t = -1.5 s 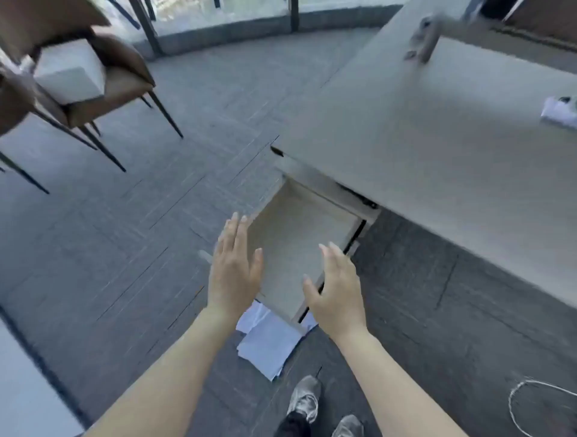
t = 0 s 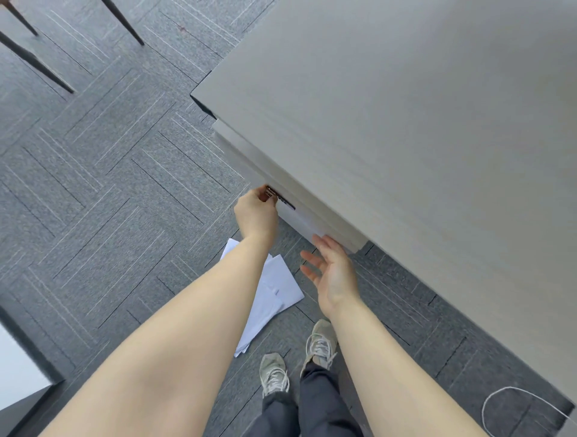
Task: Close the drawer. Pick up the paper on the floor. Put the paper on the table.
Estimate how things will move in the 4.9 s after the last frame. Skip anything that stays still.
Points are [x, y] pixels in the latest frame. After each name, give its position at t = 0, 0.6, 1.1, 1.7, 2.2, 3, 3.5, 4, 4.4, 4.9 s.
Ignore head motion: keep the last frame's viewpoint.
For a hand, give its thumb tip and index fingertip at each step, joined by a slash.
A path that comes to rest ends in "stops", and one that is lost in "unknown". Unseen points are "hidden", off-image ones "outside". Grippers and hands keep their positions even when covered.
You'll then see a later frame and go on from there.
stack of white paper sheets: [266, 293] [266, 293] [266, 293] [266, 293] [253, 287] [233, 242] [306, 16] [441, 69] [444, 77] [408, 49]
left hand: [272, 198]/[274, 187] [272, 193]/[269, 193] [250, 203]/[254, 208] [199, 282]/[198, 278] [227, 282]/[219, 274] [177, 270]/[174, 266] outside outside [459, 15]/[444, 14] outside
right hand: [318, 243]/[320, 233] [320, 241]/[320, 229] [314, 240]/[313, 233] [248, 315]/[257, 317] [252, 302]/[266, 305] [219, 286]/[218, 296] unknown

